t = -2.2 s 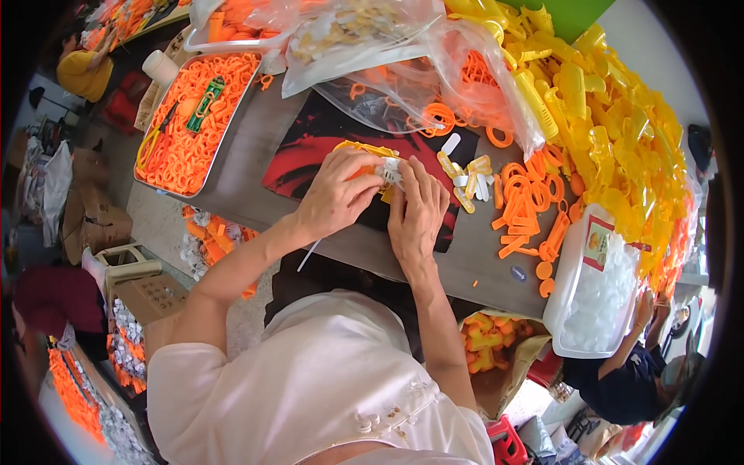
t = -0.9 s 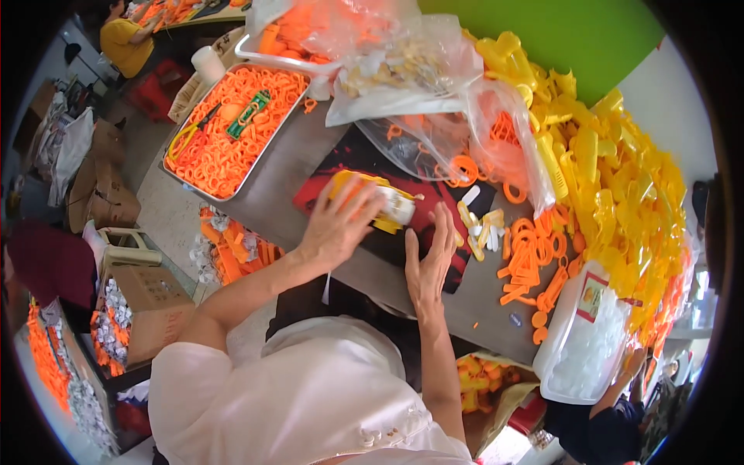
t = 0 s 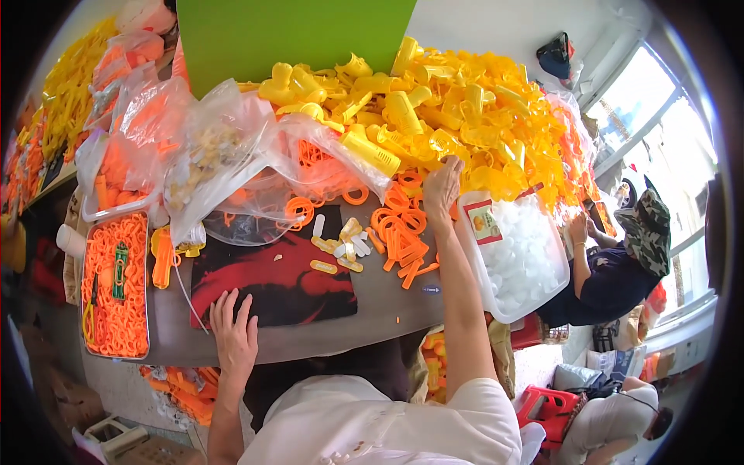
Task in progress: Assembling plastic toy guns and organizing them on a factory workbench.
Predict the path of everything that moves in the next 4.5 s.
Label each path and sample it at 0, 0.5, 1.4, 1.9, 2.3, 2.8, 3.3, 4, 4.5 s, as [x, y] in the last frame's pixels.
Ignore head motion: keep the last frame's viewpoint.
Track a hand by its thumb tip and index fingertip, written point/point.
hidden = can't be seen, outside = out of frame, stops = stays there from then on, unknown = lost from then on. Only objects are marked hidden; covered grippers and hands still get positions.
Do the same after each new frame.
yellow toy gun shell half: hidden hidden [476, 110] [246, 266] stops
white toy gun mechanism with tube: hidden hidden hidden hidden hidden [172, 370] [200, 399] [250, 364] [295, 376]
orange toy gun grip: hidden hidden hidden hidden hidden hidden [197, 424] [259, 381] [283, 389]
left hand: [252, 319]/[247, 298] [250, 320]/[246, 299] [257, 316]/[251, 295] [200, 346]/[190, 337] [165, 361]/[151, 356] [182, 370]/[168, 373] [186, 397]/[199, 385] [264, 383]/[250, 362] [281, 386]/[284, 356]
right hand: [436, 169]/[441, 160] [418, 158]/[424, 152] [476, 125]/[472, 128] [302, 282]/[292, 270] [307, 276]/[300, 268] [308, 274]/[301, 268] [253, 358]/[238, 351] [286, 341]/[266, 334] [327, 333]/[319, 336]

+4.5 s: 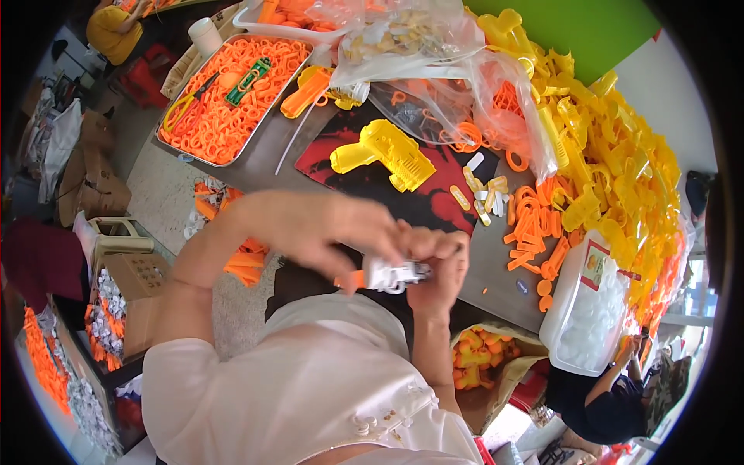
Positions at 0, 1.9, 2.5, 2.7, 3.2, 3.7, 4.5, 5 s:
yellow toy gun shell half: [389, 150] [394, 170] [403, 152] [411, 153] [424, 163] stops
white toy gun mechanism with tube: [391, 274] [421, 200] [421, 200] [421, 200] [431, 203] [438, 202] [427, 199] [426, 200]
orange toy gun grip: [351, 280] [460, 238] [470, 212] [470, 211] [488, 211] [484, 214] [490, 211] [490, 211]
left hand: [362, 276]/[386, 249] [400, 184]/[401, 167] [414, 177]/[407, 175] [415, 176]/[407, 169] [442, 174]/[450, 158] [429, 139]/[441, 129] [397, 154]/[403, 156] [402, 152]/[409, 155]
right hand: [452, 253]/[434, 252] [413, 192]/[427, 186] [479, 222]/[493, 202] [475, 232]/[489, 211] [489, 227]/[506, 209] [486, 229]/[500, 212] [491, 225]/[507, 208] [490, 224]/[507, 209]

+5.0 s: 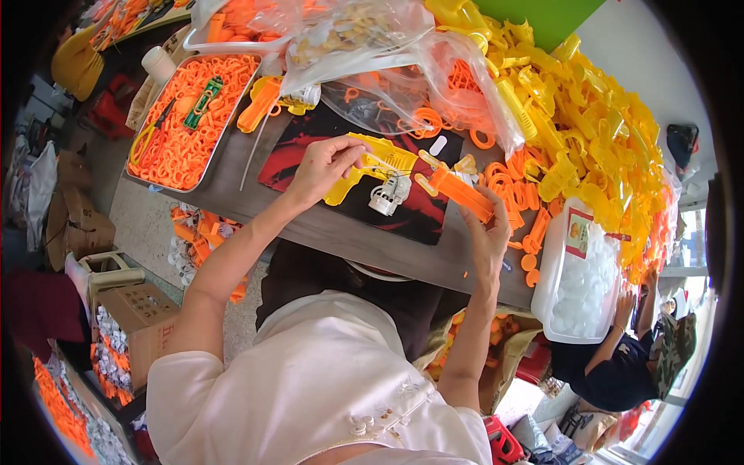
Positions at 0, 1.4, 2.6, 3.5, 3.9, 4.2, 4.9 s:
yellow toy gun shell half: [374, 158] [374, 158] [396, 164] [384, 153] [384, 154] [382, 153] [386, 165]
white toy gun mechanism with tube: [389, 194] [403, 201] [403, 204] [401, 210] [401, 210] [401, 210] [417, 188]
orange toy gun grip: [460, 194] [474, 185] [374, 164] [380, 172] [380, 172] [380, 173] [369, 166]
left hand: [361, 149]/[369, 151] [422, 170]/[430, 158] [381, 168]/[376, 141] [384, 182]/[378, 166] [382, 185]/[378, 173] [382, 186]/[380, 174] [375, 178]/[371, 169]
right hand: [462, 208]/[478, 190] [475, 195]/[492, 175] [408, 202]/[423, 183] [406, 172]/[408, 157] [404, 170]/[404, 159] [401, 176]/[406, 157] [399, 198]/[408, 176]

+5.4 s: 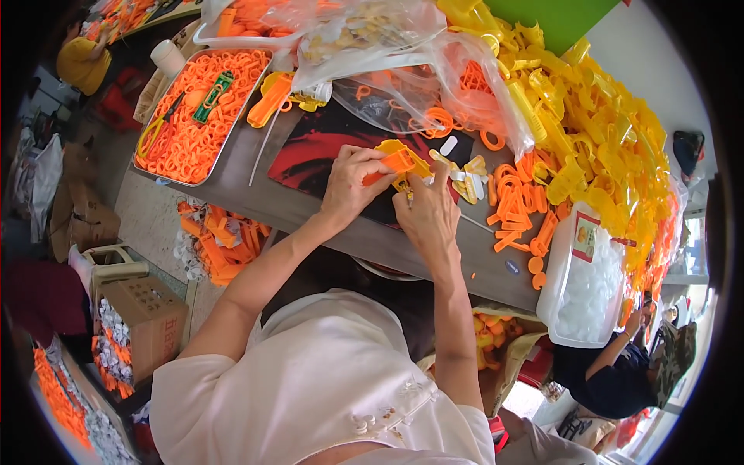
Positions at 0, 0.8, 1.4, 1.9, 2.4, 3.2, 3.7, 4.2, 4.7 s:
yellow toy gun shell half: [402, 160] [411, 183] [415, 186] [410, 181] [410, 181] [421, 185] [419, 190] [416, 186] [414, 183]
white toy gun mechanism with tube: [423, 184] [430, 189] [431, 176] [431, 178] [431, 179] [412, 162] [418, 172] [417, 161] [421, 164]
orange toy gun grip: [387, 167] [390, 174] [398, 164] [372, 179] [372, 179] [370, 174] [367, 183] [359, 183] [360, 186]
left hand: [390, 181]/[388, 168] [405, 182]/[408, 172] [405, 184]/[407, 176] [414, 165]/[409, 155] [354, 132]/[358, 114] [401, 174]/[412, 141] [398, 179]/[418, 156] [400, 168]/[420, 145] [402, 169]/[423, 150]
right hand: [404, 193]/[411, 182] [428, 212]/[447, 196] [423, 200]/[441, 189] [427, 203]/[444, 191] [430, 204]/[443, 186] [401, 200]/[411, 181] [408, 206]/[440, 170] [406, 195]/[442, 158] [408, 197]/[441, 160]

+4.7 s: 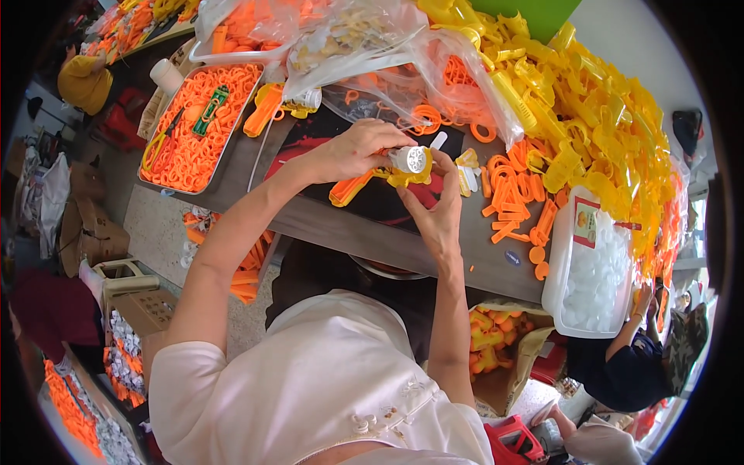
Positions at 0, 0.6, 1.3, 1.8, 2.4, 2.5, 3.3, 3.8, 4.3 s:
yellow toy gun shell half: [395, 176] [395, 172] [392, 171] [379, 168] [374, 170] [376, 170] [384, 171] [380, 176] [372, 172]
white toy gun mechanism with tube: [408, 159] [409, 157] [409, 158] [404, 151] [403, 156] [405, 154] [392, 170] [391, 173] [403, 176]
orange toy gun grip: [352, 186] [349, 189] [349, 189] [337, 186] [332, 187] [332, 191] [370, 168] [363, 176] [360, 181]
left hand: [392, 167]/[411, 147] [389, 160]/[411, 144] [391, 163]/[410, 145] [385, 164]/[405, 143] [383, 167]/[402, 147] [384, 167]/[404, 145] [386, 188]/[381, 180] [375, 196]/[384, 180] [381, 211]/[394, 178]
right hand: [400, 194]/[430, 155] [400, 192]/[429, 153] [399, 189]/[428, 151] [389, 180]/[423, 146] [385, 182]/[419, 145] [388, 183]/[420, 146] [395, 208]/[397, 174] [397, 184]/[402, 177] [405, 174]/[412, 154]

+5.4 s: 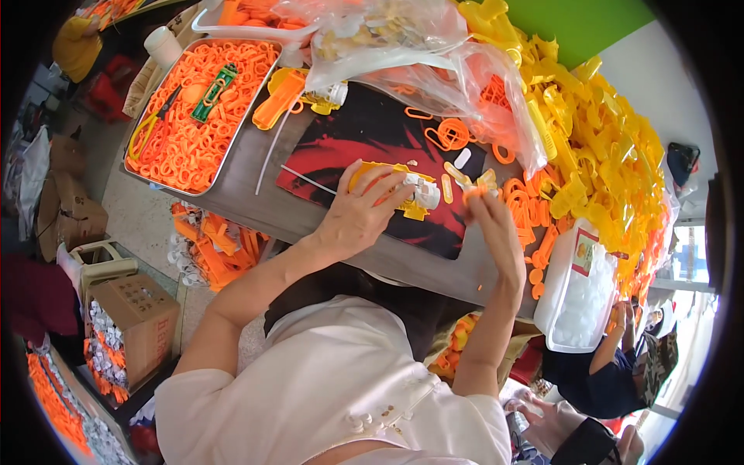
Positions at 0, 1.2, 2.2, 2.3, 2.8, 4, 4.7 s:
yellow toy gun shell half: [398, 189] [412, 188] [316, 162] [290, 128] stops
white toy gun mechanism with tube: [421, 192] [433, 193] [335, 156] [309, 127] [310, 118] stops
orange toy gun grip: [374, 184] [390, 215] [290, 160] [271, 109] [266, 147] stops
small orange trigger piece: [472, 195] [403, 209] hidden hidden hidden hidden hidden
left hand: [388, 215]/[409, 187] [401, 198]/[392, 188] [321, 183]/[314, 144] [293, 154]/[291, 115] [353, 228]/[364, 209] [184, 210]/[178, 204] [196, 210]/[194, 206]
right hand: [460, 196]/[455, 203] [398, 223]/[406, 209] [432, 217]/[436, 208] [436, 220]/[439, 211] [570, 160]/[550, 168] [448, 170]/[449, 156] [441, 191]/[437, 185]

